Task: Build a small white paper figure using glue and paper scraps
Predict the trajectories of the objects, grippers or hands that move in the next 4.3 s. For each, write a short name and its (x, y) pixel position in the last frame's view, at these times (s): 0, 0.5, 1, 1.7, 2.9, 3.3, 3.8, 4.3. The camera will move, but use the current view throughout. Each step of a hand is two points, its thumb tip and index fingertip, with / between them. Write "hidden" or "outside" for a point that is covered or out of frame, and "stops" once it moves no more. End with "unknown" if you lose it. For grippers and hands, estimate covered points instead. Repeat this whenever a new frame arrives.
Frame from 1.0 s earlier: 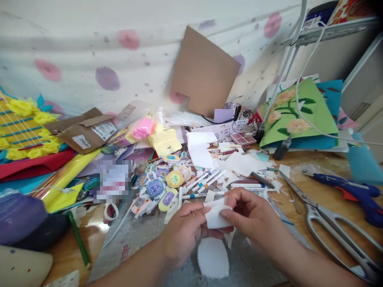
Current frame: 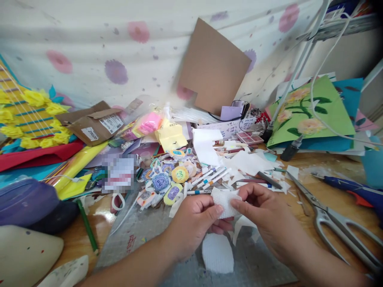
white textured paper piece: (226, 203) (225, 202) (222, 201) (218, 209) (225, 202) (223, 203) (218, 207) (216, 207)
left hand: (228, 207)/(231, 212) (226, 209)/(227, 215) (220, 197)/(223, 209) (225, 207)/(219, 211) (228, 206)/(227, 212) (226, 205)/(225, 206) stops
right hand: (230, 200)/(241, 201) (229, 199)/(238, 195) (229, 200)/(233, 185) (225, 206)/(228, 187) (230, 197)/(234, 184) (230, 201)/(233, 185) (228, 204)/(231, 188) (228, 206)/(230, 189)

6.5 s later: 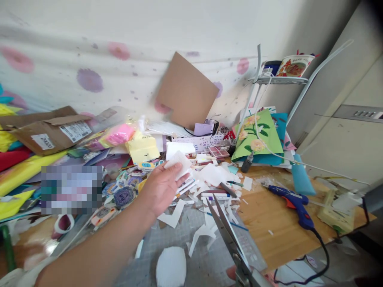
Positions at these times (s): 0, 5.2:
white textured paper piece: (179, 165) (197, 193)
left hand: (185, 167)/(184, 164) (206, 189)/(204, 184)

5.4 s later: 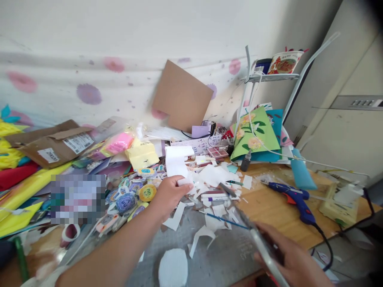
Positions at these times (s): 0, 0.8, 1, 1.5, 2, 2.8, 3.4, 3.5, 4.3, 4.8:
white textured paper piece: (185, 182) (186, 193) stops
narrow white paper strip: hidden (170, 226) (184, 217) (185, 224) (188, 219) (196, 213) (197, 211) (199, 210) (188, 218) (189, 219)
large silver scissors: (254, 231) (262, 216) (264, 212) stops
left hand: (195, 184)/(192, 188) (179, 212)/(172, 204) (183, 226)/(179, 218) (183, 223)/(185, 214) (187, 225)/(186, 232) (188, 224)/(179, 238) (185, 222)/(181, 240) (185, 224)/(181, 242) (186, 224)/(186, 227) (187, 226)/(182, 236)

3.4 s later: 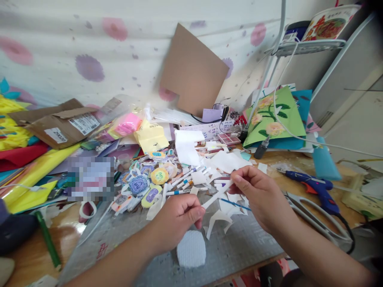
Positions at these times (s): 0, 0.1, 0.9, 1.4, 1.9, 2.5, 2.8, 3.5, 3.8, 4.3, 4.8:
narrow white paper strip: (217, 195) (218, 194) (210, 202) (209, 203) (216, 206) (213, 214) (211, 215) (230, 210) (230, 211) (227, 228) (233, 233)
white oval layered paper pad: (191, 249) (191, 249) (191, 249) (191, 249) (191, 249) (191, 249) (191, 249) (201, 250) (206, 227) (218, 254) (215, 249)
left hand: (204, 206)/(200, 223) (204, 208)/(200, 225) (208, 209)/(206, 211) (207, 210)/(202, 219) (208, 222)/(197, 225) (200, 222)/(193, 228) (206, 221)/(196, 225) (194, 260)/(198, 244) (211, 240)/(206, 225) (223, 268)/(226, 247) (220, 267)/(226, 254)
right hand: (232, 173)/(233, 180) (235, 173)/(237, 180) (215, 191)/(218, 193) (214, 188)/(220, 201) (234, 184)/(238, 193) (227, 201)/(220, 193) (203, 222)/(199, 213) (236, 207)/(243, 218) (238, 208)/(246, 219) (233, 224)/(240, 232) (240, 226)/(248, 235)

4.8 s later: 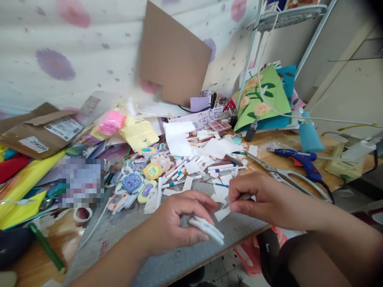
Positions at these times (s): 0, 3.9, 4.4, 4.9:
white oval layered paper pad: (207, 230) (190, 204) (189, 197) (188, 190)
blue hot glue gun: (298, 157) hidden (248, 225) (277, 175)
left hand: (212, 244)/(218, 232) (195, 209)/(195, 192) (195, 204)/(194, 191) (190, 193)/(187, 186)

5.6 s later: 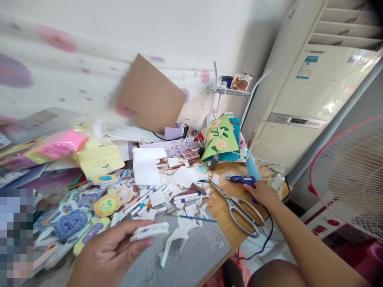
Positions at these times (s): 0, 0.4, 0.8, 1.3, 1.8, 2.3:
narrow white paper strip: hidden (163, 234) (171, 243) (182, 255) (181, 257) (180, 251)
white oval layered paper pad: (150, 232) (167, 273) (169, 286) (170, 285) (170, 286) (170, 279)
left hand: (152, 237)/(154, 227) (169, 281)/(177, 261) outside/(179, 275) outside/(178, 276) outside/(173, 286) outside/(171, 279)
right hand: (248, 185)/(251, 184) (191, 221)/(179, 213) (168, 253)/(167, 254) (172, 279)/(182, 270) (169, 280)/(176, 271) (175, 260)/(173, 254)

